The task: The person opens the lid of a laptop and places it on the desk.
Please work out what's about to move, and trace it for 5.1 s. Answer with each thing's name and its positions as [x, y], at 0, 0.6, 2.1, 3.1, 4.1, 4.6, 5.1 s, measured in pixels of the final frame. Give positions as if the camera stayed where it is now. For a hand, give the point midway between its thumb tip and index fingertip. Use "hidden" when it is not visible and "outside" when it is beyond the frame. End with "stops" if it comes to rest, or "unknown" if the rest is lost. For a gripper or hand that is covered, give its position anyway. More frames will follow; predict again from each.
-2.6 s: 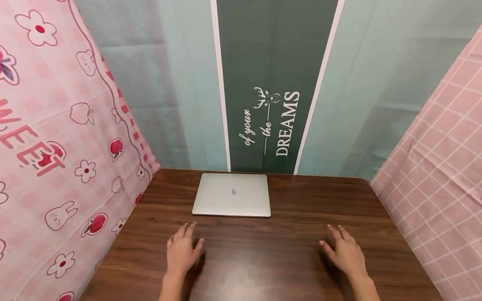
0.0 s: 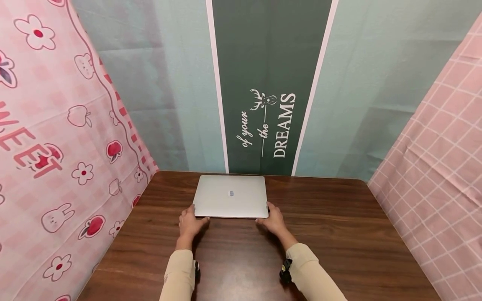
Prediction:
silver laptop: [231, 196] [230, 196] [233, 202] [236, 210] [247, 219] [252, 222] [261, 225]
left hand: [203, 213] [203, 212] [204, 220] [205, 229] [214, 239] [217, 243] [224, 244]
right hand: [267, 213] [266, 212] [271, 219] [277, 232] [292, 244] [300, 248] [308, 251]

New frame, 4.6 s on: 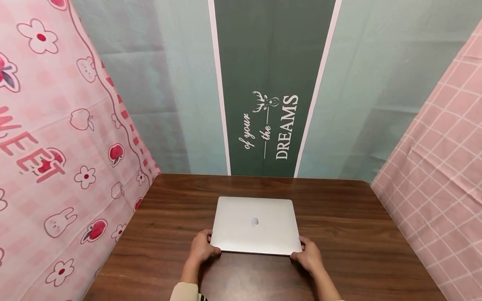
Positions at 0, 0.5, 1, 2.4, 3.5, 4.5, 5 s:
silver laptop: [255, 225] [264, 227] [267, 227] stops
left hand: [220, 246] [227, 247] stops
right hand: [303, 251] [312, 254] [316, 255] [270, 254] [270, 253] [271, 251] [273, 249]

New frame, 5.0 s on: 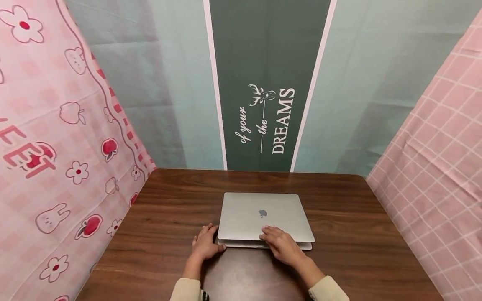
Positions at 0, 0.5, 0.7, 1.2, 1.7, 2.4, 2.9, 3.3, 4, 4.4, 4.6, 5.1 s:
right hand: [269, 243] [267, 240] [268, 240] [268, 231] [269, 226] [270, 216] [270, 213] [270, 212] [270, 205] [271, 199] [270, 197] [270, 191]

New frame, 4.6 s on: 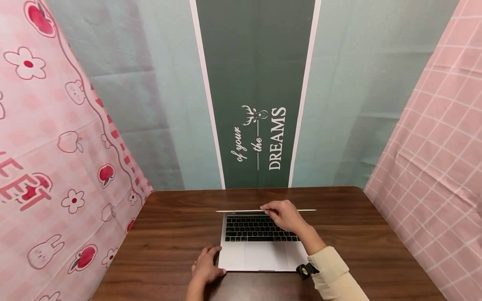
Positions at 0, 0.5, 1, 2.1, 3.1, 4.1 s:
silver laptop: [263, 238] [263, 236] [264, 233] [265, 227] [264, 226] [264, 222]
right hand: [269, 212] [269, 206] [269, 196] [282, 184] [307, 177] [304, 178]

